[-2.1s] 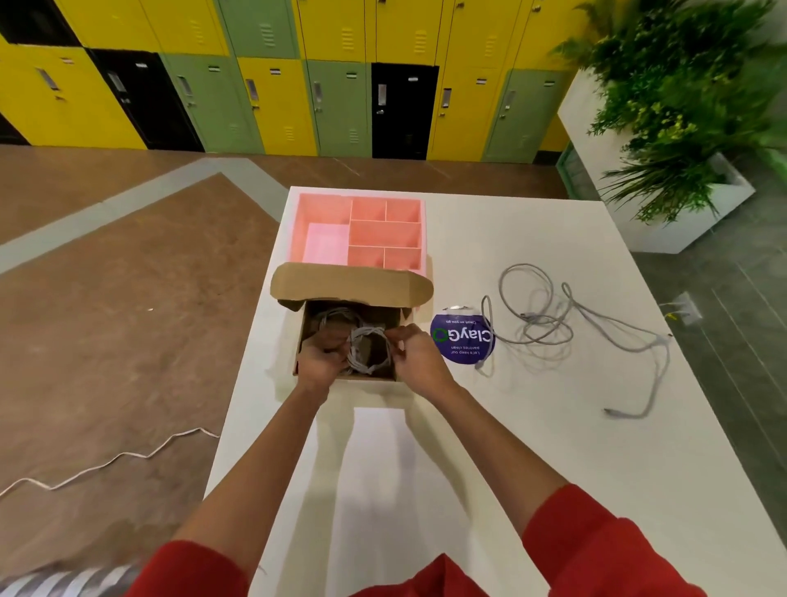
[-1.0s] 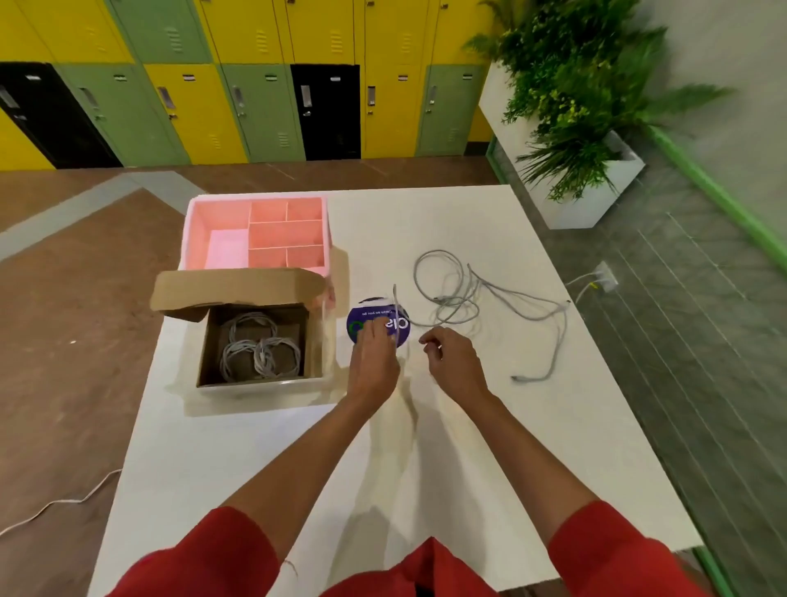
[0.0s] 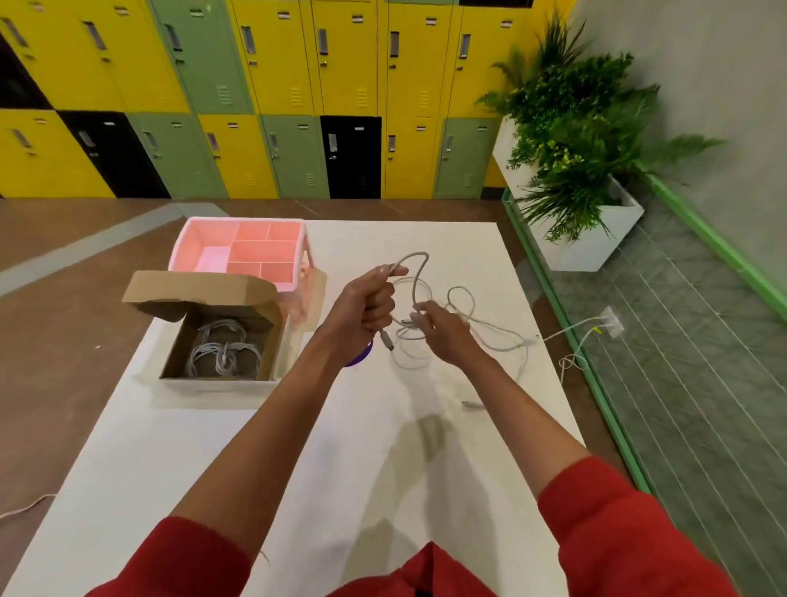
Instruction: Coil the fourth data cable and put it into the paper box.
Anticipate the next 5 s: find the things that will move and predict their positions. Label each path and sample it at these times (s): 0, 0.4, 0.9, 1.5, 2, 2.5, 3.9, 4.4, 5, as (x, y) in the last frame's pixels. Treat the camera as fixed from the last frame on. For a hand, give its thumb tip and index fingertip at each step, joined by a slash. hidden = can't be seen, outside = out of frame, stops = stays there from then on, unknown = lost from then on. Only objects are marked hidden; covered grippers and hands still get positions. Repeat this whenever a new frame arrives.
gray data cable: (414, 293) (409, 326) (383, 344) (377, 340) (369, 349) (364, 338) (338, 328) (360, 338) (356, 337)
left hand: (388, 270)/(407, 274) (394, 290)/(411, 274) (388, 312)/(399, 298) (367, 303)/(408, 316) (358, 320)/(376, 342) (347, 305)/(384, 312) (334, 285)/(347, 274) (361, 332)/(391, 330) (345, 313)/(365, 315)
right hand: (412, 312)/(413, 310) (416, 354)/(421, 373) (378, 358)/(393, 381) (388, 282)/(405, 296) (383, 281)/(402, 299) (388, 273)/(400, 290) (334, 354)/(343, 379) (359, 294)/(372, 306) (363, 303)/(355, 321)

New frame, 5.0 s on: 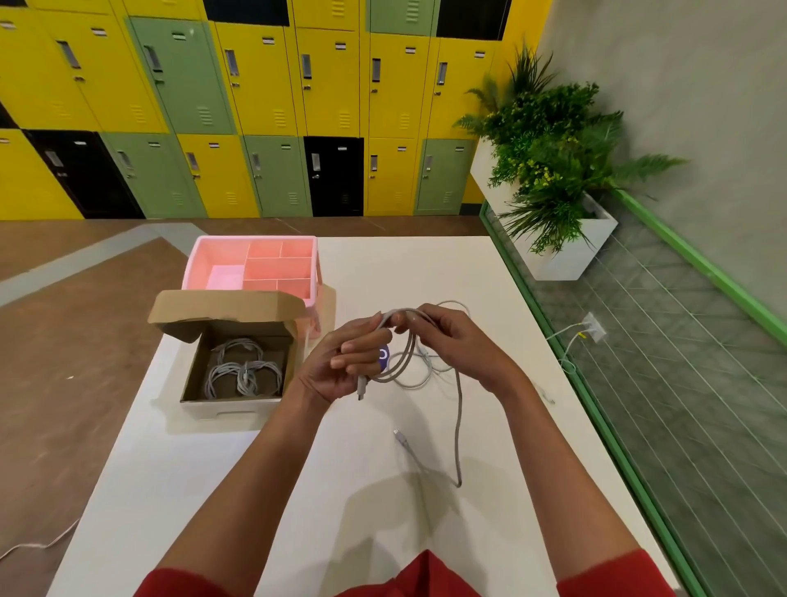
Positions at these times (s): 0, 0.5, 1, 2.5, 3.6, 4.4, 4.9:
gray data cable: (398, 346) (394, 341) (405, 328) (381, 309) (407, 351) (420, 357) (420, 361)
left hand: (392, 323)/(415, 323) (385, 308)/(399, 323) (380, 301)/(396, 316) (368, 274)/(398, 267) (424, 326)/(437, 341) (422, 318)/(420, 343) (426, 336)/(416, 359)
right hand: (409, 312)/(399, 331) (416, 331)/(413, 347) (421, 311)/(418, 331) (388, 356)/(396, 377) (422, 300)/(434, 320) (430, 300)/(425, 338) (421, 282)/(424, 302)

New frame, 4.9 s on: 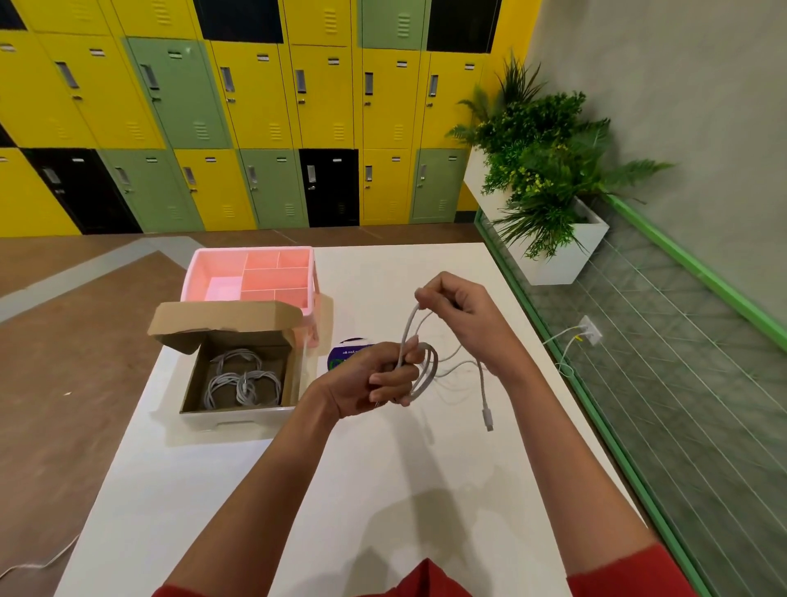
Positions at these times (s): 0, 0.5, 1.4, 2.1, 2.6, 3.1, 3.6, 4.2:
gray data cable: (416, 366) (401, 353) (415, 345) (396, 337) (421, 365) (408, 362) (406, 352) (390, 338)
left hand: (421, 341)/(411, 363) (400, 321)/(398, 340) (401, 314)/(394, 344) (376, 303)/(371, 330) (411, 320)/(394, 352) (400, 321)/(388, 354) (397, 316)/(389, 348) (378, 307)/(382, 334)
right hand: (414, 288)/(418, 308) (412, 326)/(418, 354) (430, 321)/(431, 347) (441, 388)/(432, 394) (459, 294)/(454, 297) (422, 315)/(405, 320) (401, 350)/(388, 338) (418, 370)/(410, 341)

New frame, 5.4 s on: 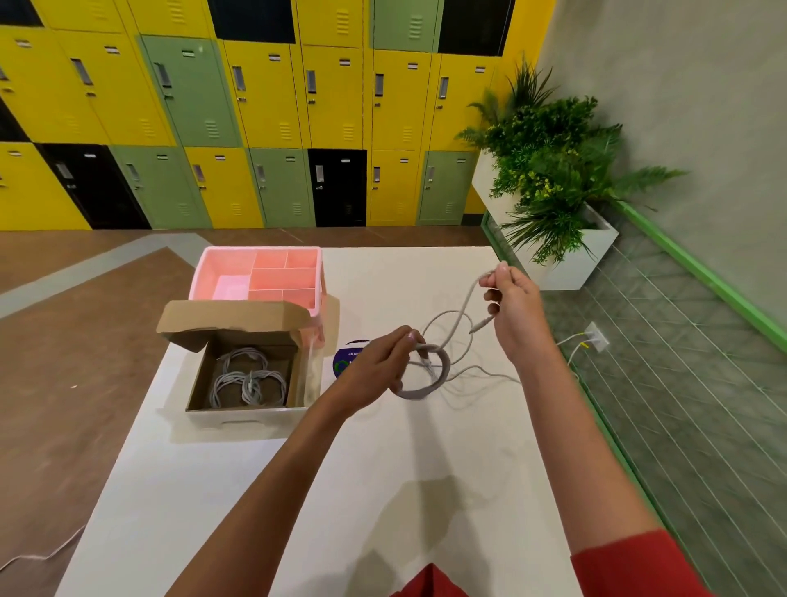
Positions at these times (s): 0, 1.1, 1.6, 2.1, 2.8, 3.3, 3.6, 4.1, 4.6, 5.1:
gray data cable: (422, 369) (407, 356) (397, 349) (379, 336) (364, 331) (360, 333) (366, 329) (393, 329) (373, 325) (366, 327)
left hand: (413, 333)/(422, 357) (412, 326)/(410, 343) (405, 323)/(403, 334) (384, 308)/(382, 319) (361, 303)/(364, 307) (352, 310)/(356, 311) (361, 300)/(368, 314) (382, 299)/(388, 317) (387, 311)/(365, 306) (381, 310)/(358, 310)
right hand: (501, 264)/(486, 282) (422, 347)/(404, 354) (405, 345)/(399, 355) (393, 368)/(403, 349) (407, 347)/(398, 339) (380, 340)/(378, 347) (429, 282)/(419, 305) (443, 293)/(431, 315) (404, 338)/(399, 351) (434, 318)/(414, 319)

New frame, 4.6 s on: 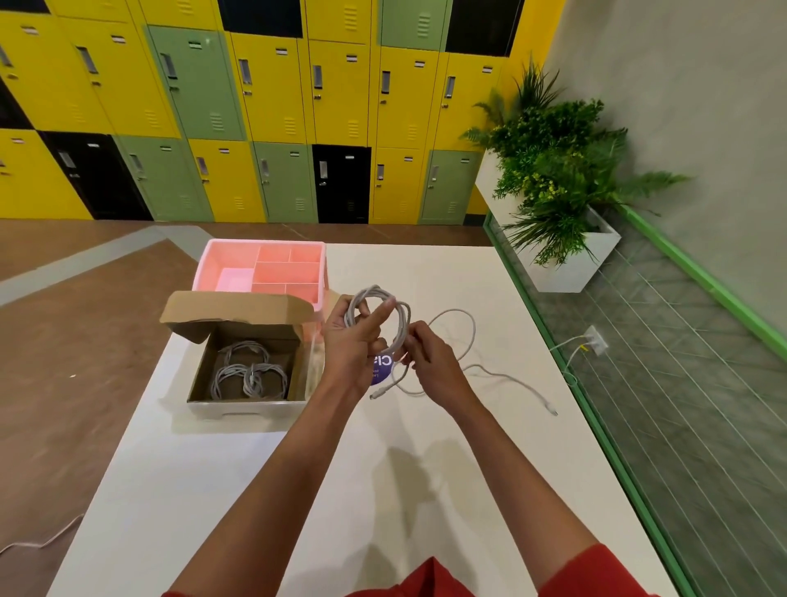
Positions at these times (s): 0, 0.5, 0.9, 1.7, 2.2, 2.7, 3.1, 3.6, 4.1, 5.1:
gray data cable: (378, 320) (370, 322) (378, 327) (374, 320) (357, 319) (354, 317) (351, 309) (371, 309) (389, 313) (409, 310)
left hand: (392, 307)/(370, 301) (385, 306)/(363, 305) (395, 312)/(379, 304) (394, 305)/(368, 310) (375, 300)/(345, 318) (372, 296)/(349, 308) (363, 287)/(347, 296) (372, 279)/(368, 294) (365, 283)/(375, 300) (382, 303)/(396, 311)
right hand: (407, 335)/(402, 347) (438, 315)/(418, 316) (400, 325)/(383, 332) (380, 352)/(383, 337) (387, 368)/(378, 362) (407, 365)/(390, 364) (400, 347)/(395, 367) (385, 367)/(391, 373) (386, 350)/(381, 345) (417, 314)/(415, 303)

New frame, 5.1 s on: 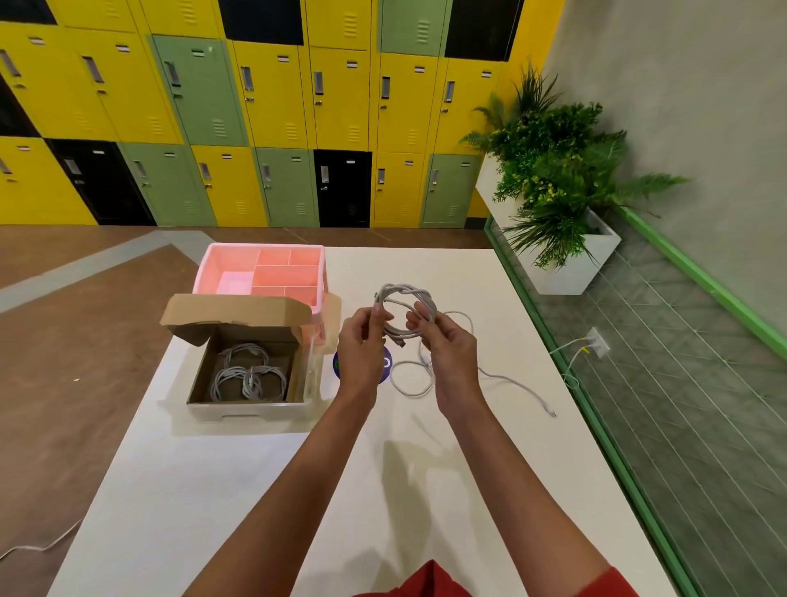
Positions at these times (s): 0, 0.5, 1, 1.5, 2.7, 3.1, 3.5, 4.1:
gray data cable: (405, 311) (400, 322) (403, 323) (391, 318) (413, 304) (427, 317) (432, 326) (430, 327)
left hand: (378, 305)/(392, 313) (372, 315)/(376, 310) (376, 317)/(387, 317) (364, 314)/(372, 314) (393, 317)/(399, 317) (405, 328)/(412, 327) (409, 329)/(412, 326) (404, 330)/(408, 335)
right hand: (413, 315)/(411, 304) (414, 327)/(401, 331) (395, 335)/(411, 337) (404, 340)/(424, 327) (420, 325)/(424, 321) (428, 334)/(429, 331) (430, 342)/(428, 340) (431, 345)/(423, 336)

